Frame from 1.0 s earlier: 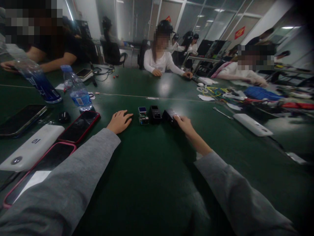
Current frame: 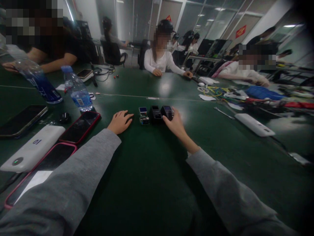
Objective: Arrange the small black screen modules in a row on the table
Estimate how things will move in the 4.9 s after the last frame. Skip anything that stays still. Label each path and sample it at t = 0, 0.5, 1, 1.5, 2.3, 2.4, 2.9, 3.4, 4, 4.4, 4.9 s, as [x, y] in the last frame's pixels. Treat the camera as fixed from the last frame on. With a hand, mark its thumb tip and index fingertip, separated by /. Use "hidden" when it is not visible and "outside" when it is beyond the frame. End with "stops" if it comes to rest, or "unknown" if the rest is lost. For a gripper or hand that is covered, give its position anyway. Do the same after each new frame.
black plastic module casing: [175, 109] [183, 102] [180, 116] [182, 115] [182, 115] [182, 115] [182, 115] [182, 115] [182, 115] [180, 116] [177, 115]

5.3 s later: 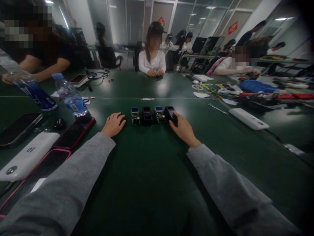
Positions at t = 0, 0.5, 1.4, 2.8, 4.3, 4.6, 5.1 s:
right hand: [170, 121]/[174, 112] [155, 130]/[152, 119] [159, 126]/[158, 115] [170, 120]/[170, 113] [149, 123]/[146, 113] [148, 122]/[145, 114] [155, 118]/[154, 109]

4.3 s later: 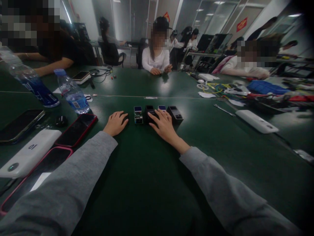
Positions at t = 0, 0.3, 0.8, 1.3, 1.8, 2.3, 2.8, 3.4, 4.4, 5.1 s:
right hand: [152, 123]/[149, 113] [152, 122]/[148, 114] [159, 118]/[158, 108] [160, 120]/[161, 110] [159, 120]/[161, 110] [155, 122]/[151, 115] [155, 122]/[150, 115] [177, 117]/[173, 112] [172, 119]/[169, 111] [173, 119]/[171, 112]

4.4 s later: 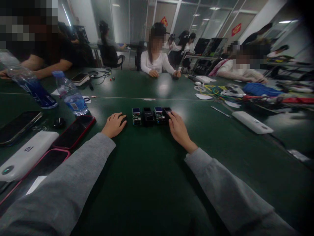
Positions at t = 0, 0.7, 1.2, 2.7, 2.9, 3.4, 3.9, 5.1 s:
left hand: [126, 121]/[126, 116] [126, 121]/[126, 116] [126, 121]/[126, 116] [126, 121]/[126, 116] [126, 121]/[126, 116] [126, 121]/[126, 116] [122, 115]/[123, 112] [123, 116]/[123, 111]
right hand: [170, 120]/[167, 113] [170, 120]/[168, 113] [168, 122]/[170, 113] [168, 122]/[169, 113] [168, 121]/[169, 113] [169, 120]/[170, 112] [183, 113]/[180, 112] [173, 115]/[172, 110]

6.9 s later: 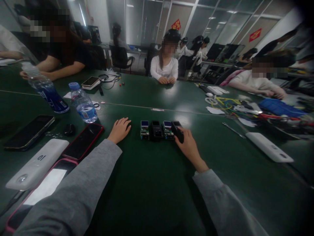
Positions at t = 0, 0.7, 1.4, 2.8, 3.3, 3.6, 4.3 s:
black plastic module casing: [177, 130] [178, 131] [179, 131] [199, 136] hidden hidden hidden
left hand: [130, 126]/[131, 122] [131, 128]/[126, 134] stops
right hand: [176, 136]/[178, 127] [177, 136]/[179, 128] [178, 136]/[182, 128] [197, 140]/[202, 133] unknown

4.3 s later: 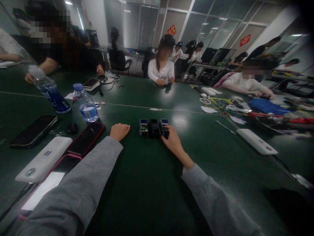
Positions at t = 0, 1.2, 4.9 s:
green circuit board with screen: [165, 127] [171, 127] [217, 170]
right hand: [162, 134]/[164, 127] [169, 129]/[177, 127] [217, 177]/[217, 162]

